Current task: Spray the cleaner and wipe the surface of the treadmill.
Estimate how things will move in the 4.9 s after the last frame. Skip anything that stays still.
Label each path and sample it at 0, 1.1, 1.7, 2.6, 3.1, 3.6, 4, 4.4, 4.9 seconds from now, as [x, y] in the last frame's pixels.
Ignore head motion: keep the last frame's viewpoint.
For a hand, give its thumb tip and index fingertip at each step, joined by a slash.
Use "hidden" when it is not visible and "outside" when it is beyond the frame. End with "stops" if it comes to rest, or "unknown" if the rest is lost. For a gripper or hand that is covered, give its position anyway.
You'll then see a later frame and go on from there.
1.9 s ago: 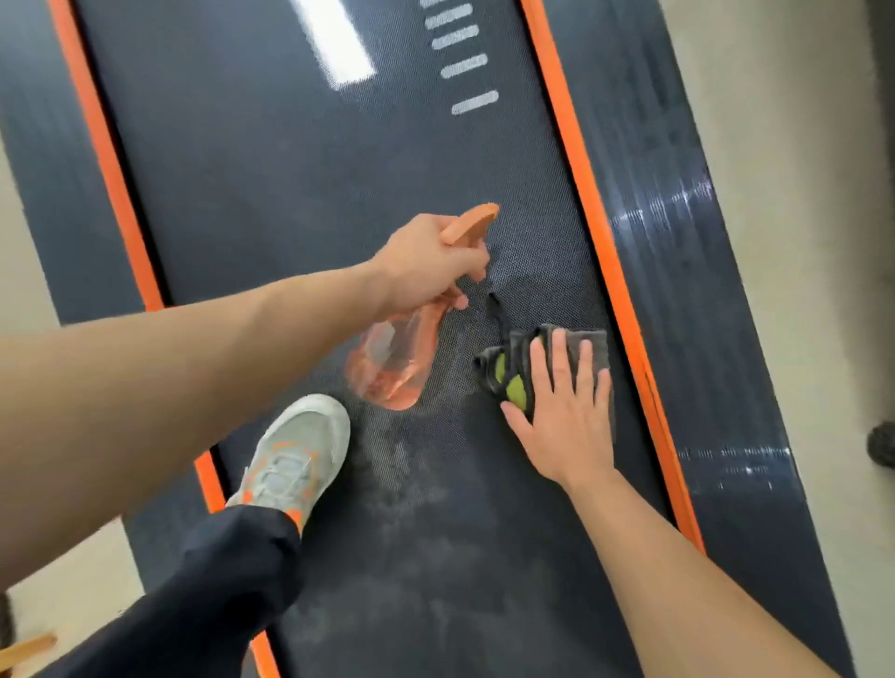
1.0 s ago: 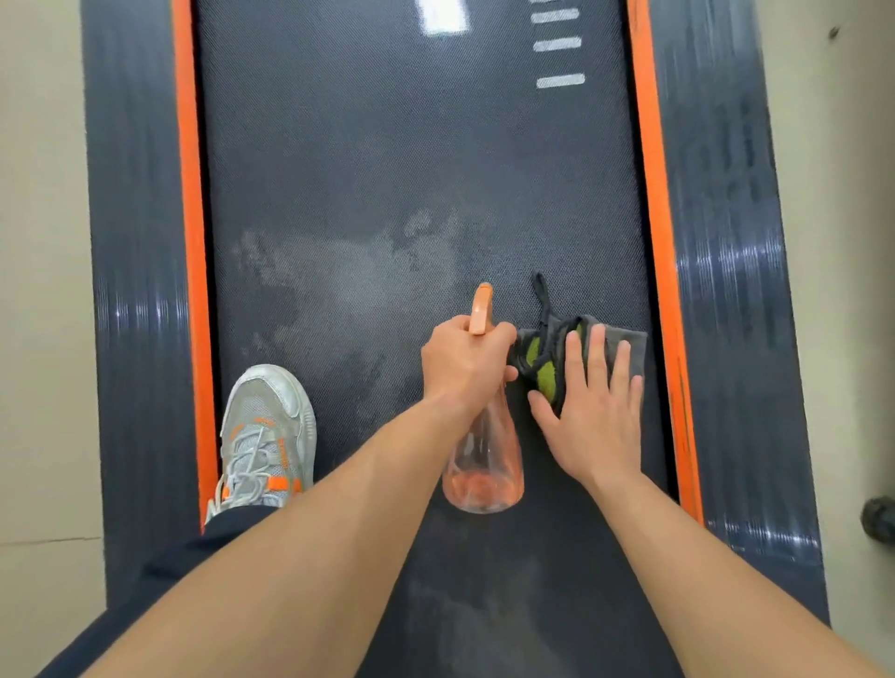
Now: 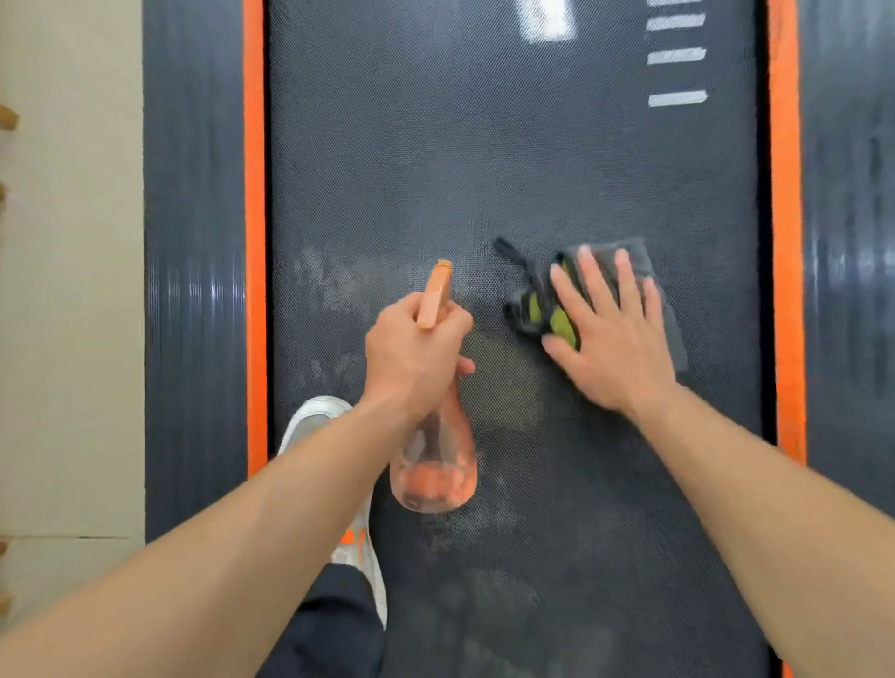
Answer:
orange translucent spray bottle: [435, 408] [411, 515] [387, 515] [330, 456] [329, 505] [255, 495] [248, 502] [240, 523] [288, 582]
gray and green cleaning cloth: [598, 308] [535, 419] [531, 434] [530, 426] [528, 433] [360, 300] [363, 408] [361, 395] [427, 406]
left hand: [472, 318]/[469, 323] [445, 406]/[444, 402] [392, 417]/[394, 422] [316, 372]/[323, 377] [329, 417]/[328, 420] [256, 406]/[251, 405] [254, 408]/[251, 413] [255, 429]/[244, 431] [307, 484]/[292, 485]
right hand: [546, 337]/[558, 272] [495, 474]/[483, 400] [487, 473]/[484, 393] [491, 466]/[487, 391] [486, 473]/[486, 400] [322, 348]/[310, 271] [351, 474]/[296, 415] [335, 460]/[307, 389] [391, 458]/[375, 389]

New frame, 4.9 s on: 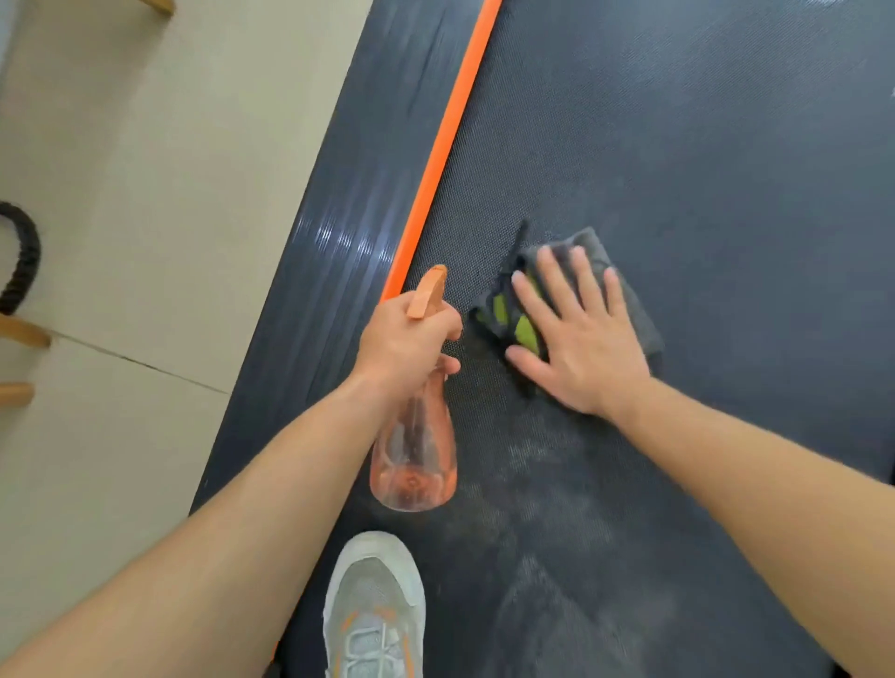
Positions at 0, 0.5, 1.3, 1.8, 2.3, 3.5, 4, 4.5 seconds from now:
orange translucent spray bottle: [417, 405] [443, 457] [460, 517] [441, 430] [453, 554] [543, 587] [445, 559] [377, 508]
gray and green cleaning cloth: [571, 308] [616, 303] [597, 451] [634, 382] [697, 456] [730, 458] [597, 352] [512, 353]
left hand: [459, 323]/[462, 307] [493, 378]/[498, 364] [508, 429]/[503, 412] [474, 343]/[472, 351] [515, 469]/[512, 479] [600, 485]/[604, 441] [495, 464]/[507, 409] [416, 410]/[421, 403]
right hand: [511, 349]/[520, 277] [558, 324]/[583, 258] [547, 491]/[554, 415] [574, 383]/[620, 326] [644, 451]/[713, 418] [670, 433]/[734, 394] [541, 365]/[561, 300] [463, 376]/[462, 310]

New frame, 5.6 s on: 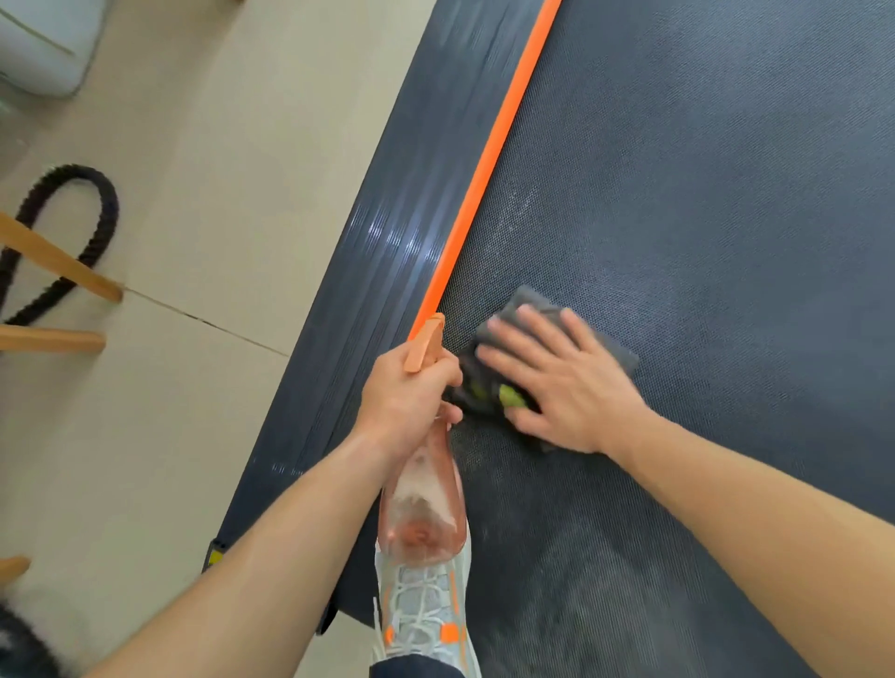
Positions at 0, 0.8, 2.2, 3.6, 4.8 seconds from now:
orange translucent spray bottle: [424, 457] [372, 484] [391, 499] [368, 669] [313, 601]
gray and green cleaning cloth: [543, 366] [572, 340] [509, 438] [561, 585] [486, 398]
left hand: [454, 373]/[453, 375] [400, 385]/[401, 382] [431, 396]/[426, 395] [405, 572]/[405, 583] [350, 507]/[346, 503]
right hand: [514, 405]/[490, 343] [665, 295]/[641, 265] [485, 503]/[474, 433] [495, 618]/[534, 551] [428, 439]/[450, 377]

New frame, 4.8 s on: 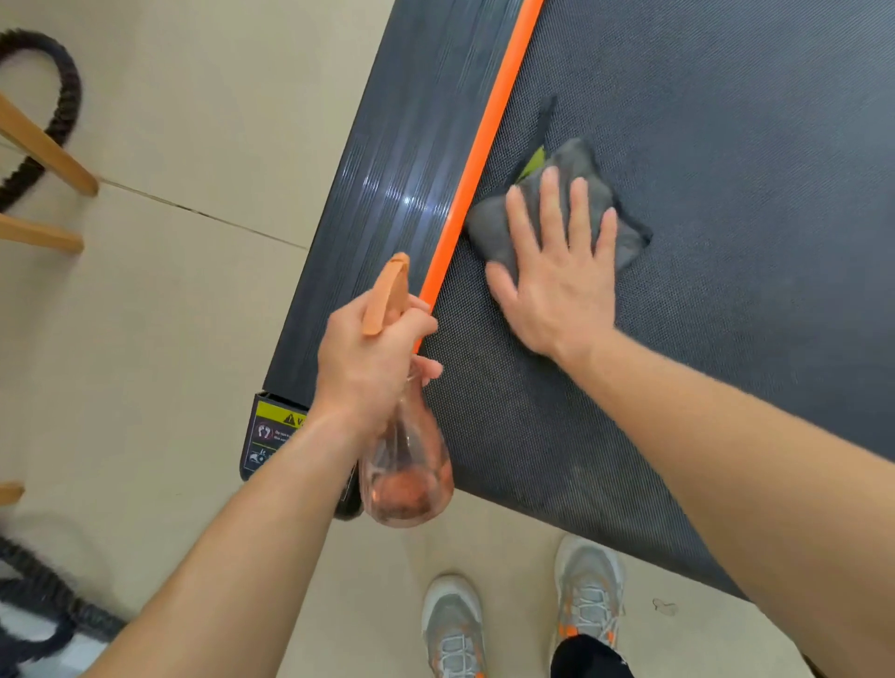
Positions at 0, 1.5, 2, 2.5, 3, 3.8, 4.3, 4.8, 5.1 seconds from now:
orange translucent spray bottle: [401, 412] [435, 417] [414, 411] [437, 395] [480, 457] [608, 586] [665, 597] [629, 646] outside
gray and green cleaning cloth: [557, 224] [518, 430] [620, 290] [617, 183] [578, 454] [757, 553] [801, 643] [837, 655] outside
left hand: [431, 317]/[433, 299] [474, 308]/[480, 305] [460, 300]/[455, 301] [472, 301]/[472, 304] [521, 355]/[533, 343] [690, 521]/[693, 521] [752, 526]/[758, 542] [707, 558]/[714, 578] outside
right hand: [495, 271]/[518, 200] [501, 476]/[481, 439] [694, 221]/[697, 181] [563, 181]/[575, 119] [533, 520]/[520, 430] [685, 574]/[704, 515] [820, 631]/[831, 603] [876, 647]/[875, 621] outside

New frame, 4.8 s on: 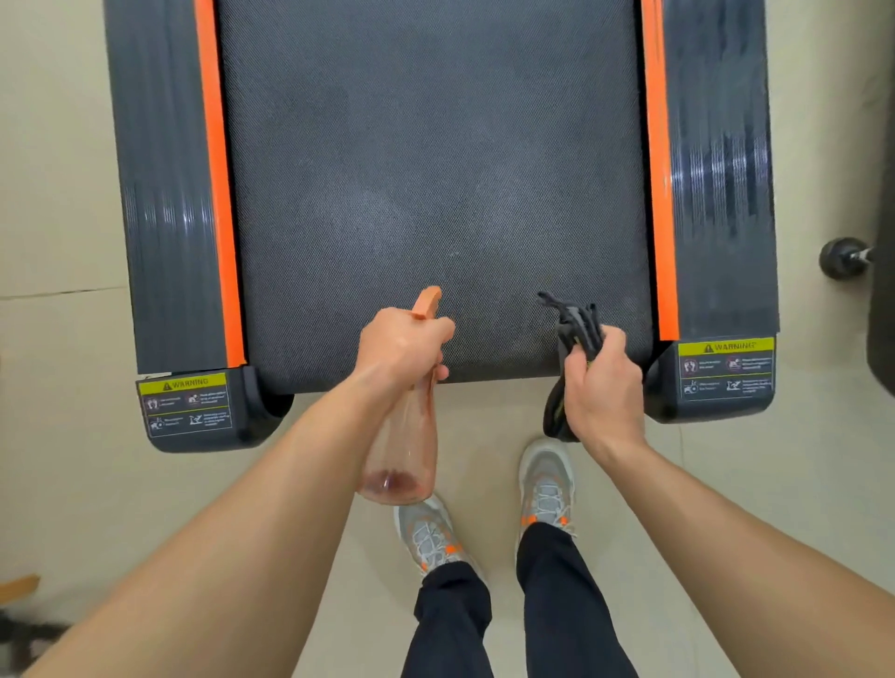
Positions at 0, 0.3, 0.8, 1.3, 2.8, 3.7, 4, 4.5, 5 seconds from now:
orange translucent spray bottle: [407, 410] [449, 451] [536, 449] [536, 444] [393, 391] [344, 376] [326, 393] [296, 425] [291, 433]
gray and green cleaning cloth: [573, 366] [592, 418] [627, 467] [631, 438] [513, 215] [456, 213] [425, 281] [403, 359] [394, 396]
left hand: [442, 335]/[445, 343] [500, 379]/[498, 390] [590, 391]/[588, 396] [588, 387]/[588, 390] [424, 320]/[422, 316] [358, 307]/[343, 266] [335, 329]/[325, 298] [304, 361]/[301, 354] [294, 366]/[289, 360]
right hand: [582, 346]/[590, 334] [602, 400]/[607, 390] [644, 453]/[644, 451] [650, 422]/[653, 412] [472, 212]/[485, 168] [415, 219]/[410, 177] [401, 305]/[375, 272] [398, 395]/[361, 369] [387, 395]/[341, 376]

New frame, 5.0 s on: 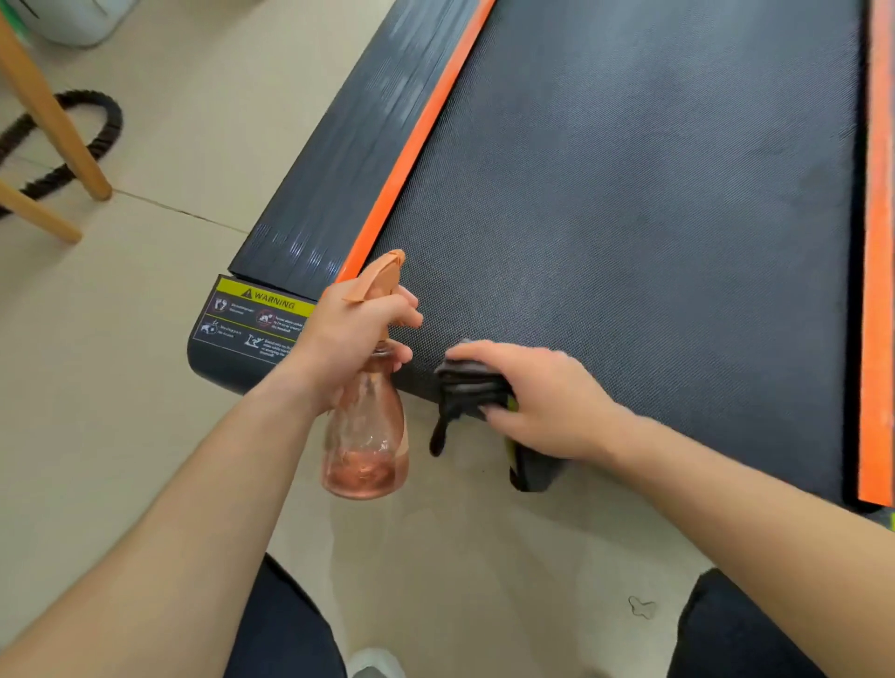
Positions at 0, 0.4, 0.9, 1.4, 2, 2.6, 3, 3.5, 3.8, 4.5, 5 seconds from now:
orange translucent spray bottle: [369, 391] [369, 383] [402, 382] [378, 382] [334, 392] [430, 422] [571, 441] [615, 477] [611, 497] [570, 548] [545, 575]
gray and green cleaning cloth: [503, 412] [588, 325] [583, 231] [573, 239] [465, 265] [650, 381] [761, 449] [648, 577] [654, 676] [646, 656] [611, 613]
left hand: [420, 312]/[417, 305] [416, 308]/[417, 300] [453, 301]/[451, 285] [423, 304]/[422, 300] [375, 308]/[375, 300] [497, 359]/[503, 340] [668, 402]/[683, 371] [724, 485]/[713, 479] [725, 511]/[688, 501] [663, 525]/[663, 532] [629, 536]/[620, 529]
right hand: [489, 411]/[451, 361] [519, 339]/[541, 285] [517, 235]/[518, 196] [519, 247]/[514, 210] [416, 274]/[406, 243] [587, 373]/[592, 328] [687, 418]/[735, 379] [671, 571]/[652, 515] [678, 620]/[656, 585] [695, 636]/[678, 591] [654, 610]/[644, 573]

